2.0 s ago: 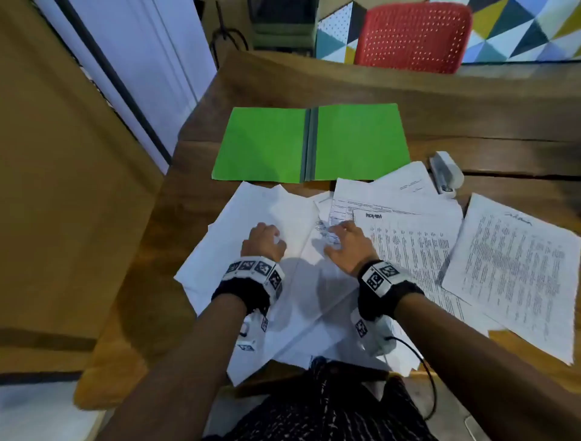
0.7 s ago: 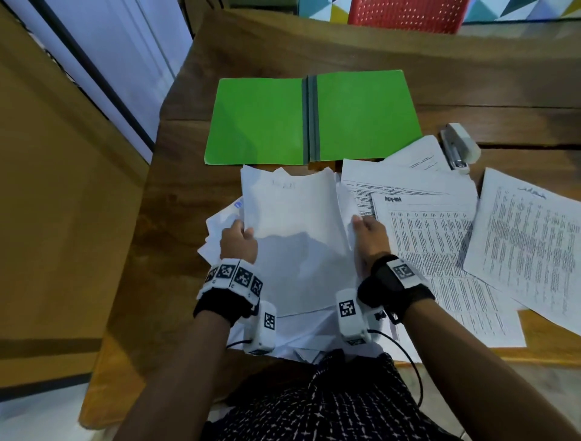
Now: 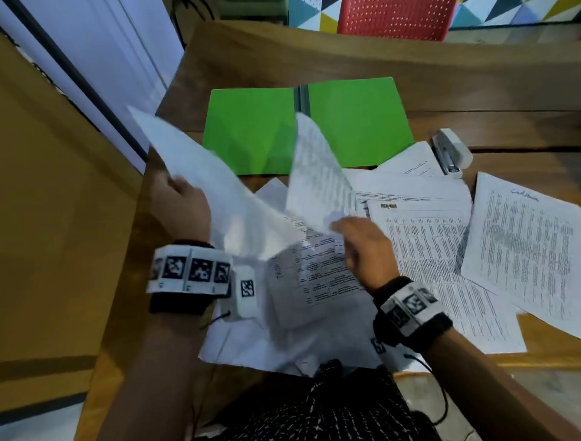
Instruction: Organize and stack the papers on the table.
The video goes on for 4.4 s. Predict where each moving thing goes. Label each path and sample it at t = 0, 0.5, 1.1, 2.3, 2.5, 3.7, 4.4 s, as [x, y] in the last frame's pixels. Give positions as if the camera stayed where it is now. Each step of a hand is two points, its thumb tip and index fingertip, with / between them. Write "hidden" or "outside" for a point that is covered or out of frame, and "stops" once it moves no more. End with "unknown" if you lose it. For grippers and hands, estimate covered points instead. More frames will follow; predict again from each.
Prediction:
printed paper stack with black handwritten heading: [528, 249] [528, 249] [528, 249] [525, 240] [513, 232] [441, 167] [464, 214]
bunch of printed table sheets: [227, 195] [316, 206] [301, 199] [396, 232] [395, 231] [403, 281] [384, 229]
left hand: [170, 174]/[191, 181] [292, 205]/[292, 210] [265, 214]/[237, 210] [358, 224]/[342, 225] [360, 218]/[343, 219] [346, 206]/[341, 230] [362, 237]/[359, 231]
right hand: [353, 238]/[328, 225] [336, 237]/[327, 246] [359, 209]/[353, 205] [530, 252]/outside [548, 253]/[555, 254] [477, 189]/[470, 190] [516, 207]/[514, 207]

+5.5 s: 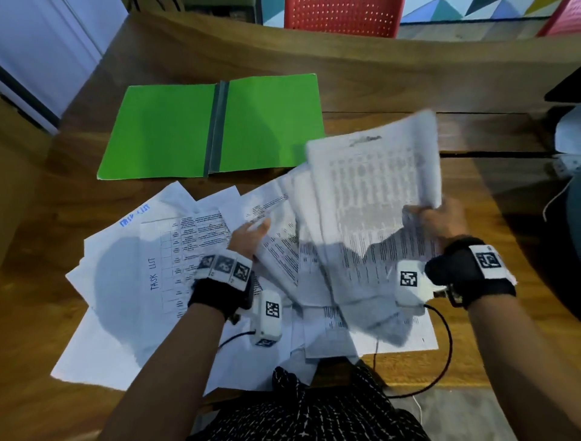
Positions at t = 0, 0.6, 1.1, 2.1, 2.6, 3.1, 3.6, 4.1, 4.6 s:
printed paper stack with black handwritten heading: [377, 214] [371, 248] [355, 256] [356, 258] [420, 105] [361, 198] [353, 183] [359, 186] [356, 178]
single printed table sheet: [277, 236] [275, 226] [231, 115] hidden hidden hidden hidden hidden hidden
left hand: [274, 220]/[272, 226] [238, 225]/[234, 215] [132, 76]/[118, 56] [318, 250]/[299, 237] [326, 150]/[304, 113] [301, 109]/[313, 120] [321, 182]/[295, 159] [313, 151]/[293, 146] [324, 213]/[316, 195]
right hand: [409, 208]/[416, 198] [402, 259]/[412, 248] [378, 244]/[413, 213] [395, 252]/[415, 243] [473, 170]/[558, 137] [451, 166]/[462, 115] [407, 205]/[409, 165] [426, 183]/[456, 141] [399, 226]/[405, 207]

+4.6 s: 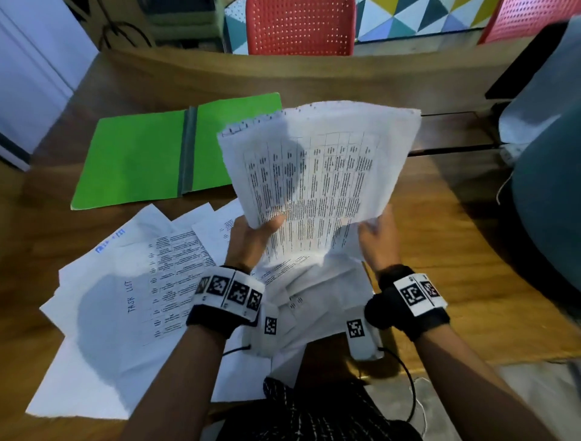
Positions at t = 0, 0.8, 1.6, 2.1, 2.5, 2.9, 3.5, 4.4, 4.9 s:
printed paper stack with black handwritten heading: [316, 182] [418, 241] [424, 243] stops
batch of printed table papers: [257, 232] [257, 232] [293, 231] [308, 215] [304, 253] [255, 248] [313, 261] [257, 248] [257, 275]
sheet with black TASK LIST heading: [168, 284] [168, 284] [168, 284] [212, 272] [203, 267] [202, 340] [264, 356] [236, 349] hidden
left hand: [288, 216]/[280, 201] [368, 243]/[359, 240] [254, 193]/[250, 191] [222, 242]/[195, 221] [175, 227]/[177, 219] [172, 244]/[180, 252] [200, 267]/[186, 261] [207, 310]/[229, 304] [160, 264]/[156, 268]
right hand: [361, 222]/[366, 204] [396, 255]/[392, 228] [306, 246]/[312, 253] [339, 215]/[333, 214] [323, 259]/[324, 263] [257, 254]/[273, 245] [331, 276]/[339, 268] [306, 244]/[310, 259] [298, 272]/[303, 271]

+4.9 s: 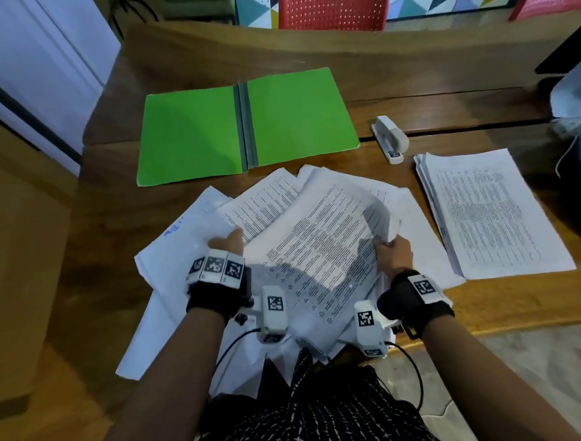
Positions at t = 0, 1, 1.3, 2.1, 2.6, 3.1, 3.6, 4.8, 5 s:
batch of printed table papers: [318, 250] [341, 254] [335, 199] [361, 182] [382, 148] [480, 183] [474, 206] hidden hidden
bundle of white printed sheets: hidden hidden hidden hidden hidden [251, 271] [251, 271] [253, 246] [299, 163]
left hand: [239, 237]/[230, 242] [305, 225]/[280, 218] [301, 211]/[291, 212] [292, 111]/[288, 113] [321, 157]/[311, 145] [436, 192]/[424, 182] [443, 220]/[425, 214] [220, 255]/[159, 262] [209, 268]/[171, 278]
right hand: [376, 242]/[377, 242] [379, 234]/[389, 236] [367, 199]/[370, 199] [452, 144]/[469, 112] [423, 184]/[435, 180] [551, 185]/[552, 174] [514, 218]/[533, 198] [297, 240]/[294, 222] [351, 181]/[346, 170]

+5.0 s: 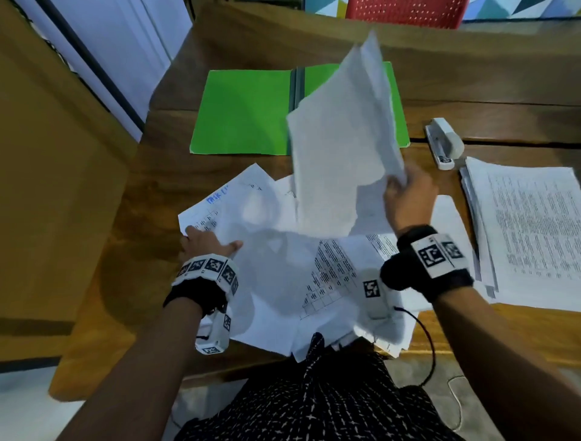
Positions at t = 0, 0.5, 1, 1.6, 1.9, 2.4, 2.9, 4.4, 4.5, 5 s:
papers with blue TASK LIST heading: [231, 218] [221, 181] [208, 232] [208, 232] [208, 232] [231, 228] [236, 113] [283, 220] [283, 218] [299, 226]
bundle of white printed sheets: [345, 150] [327, 222] [324, 222] [292, 234] [280, 206] [323, 229] [330, 234] hidden hidden hidden
printed sheet with blank back: [449, 232] [449, 232] [449, 232] [449, 232] [449, 232] [449, 232] [449, 232] [395, 282] [398, 289] [381, 75]
left hand: [241, 238]/[206, 240] [191, 192]/[211, 195] [254, 235]/[283, 219] [272, 240]/[242, 239] [267, 231]/[261, 234] [230, 229]/[204, 228] [188, 98]/[170, 90] [246, 216]/[237, 219] [244, 215]/[232, 218] [260, 233]/[240, 216]
right hand: [395, 176]/[392, 164] [317, 271]/[315, 265] [413, 179]/[385, 194] [335, 245]/[348, 228] [321, 238]/[343, 207] [362, 233]/[370, 226] [362, 245]/[381, 233] [368, 246]/[380, 230] [372, 248]/[387, 238] [413, 120]/[403, 113]

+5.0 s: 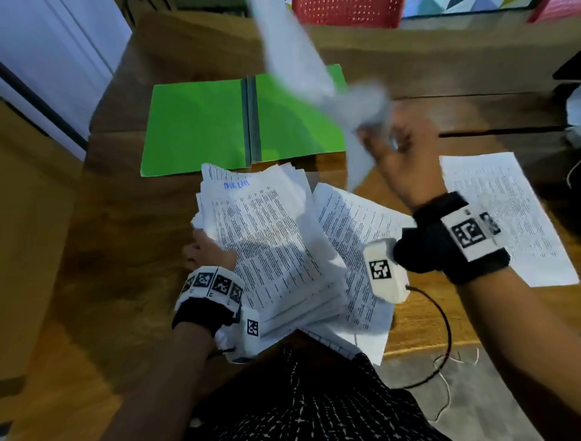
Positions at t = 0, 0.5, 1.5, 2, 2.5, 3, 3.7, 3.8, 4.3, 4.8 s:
papers with blue TASK LIST heading: [263, 246] [255, 242] [288, 195] [309, 244] [338, 145] [316, 189] [336, 125] [328, 149] [325, 178] [400, 176]
printed sheet with blank back: [322, 86] [271, 269] hidden hidden hidden hidden hidden hidden hidden hidden
left hand: [227, 254]/[204, 239] [235, 233]/[234, 235] [232, 188]/[251, 190] [272, 236]/[260, 233] [281, 134]/[275, 140] [246, 94]/[256, 97] [269, 98]/[253, 97] [271, 121]/[244, 118] [297, 137]/[287, 129] [330, 176]/[313, 170]
right hand: [361, 128]/[351, 122] [338, 257]/[303, 241] [377, 237]/[379, 235] [355, 247]/[355, 230] [386, 168]/[420, 127] [403, 148]/[405, 103] [417, 149]/[457, 117] [412, 164]/[458, 130] [412, 171]/[438, 144] [435, 176]/[441, 163]

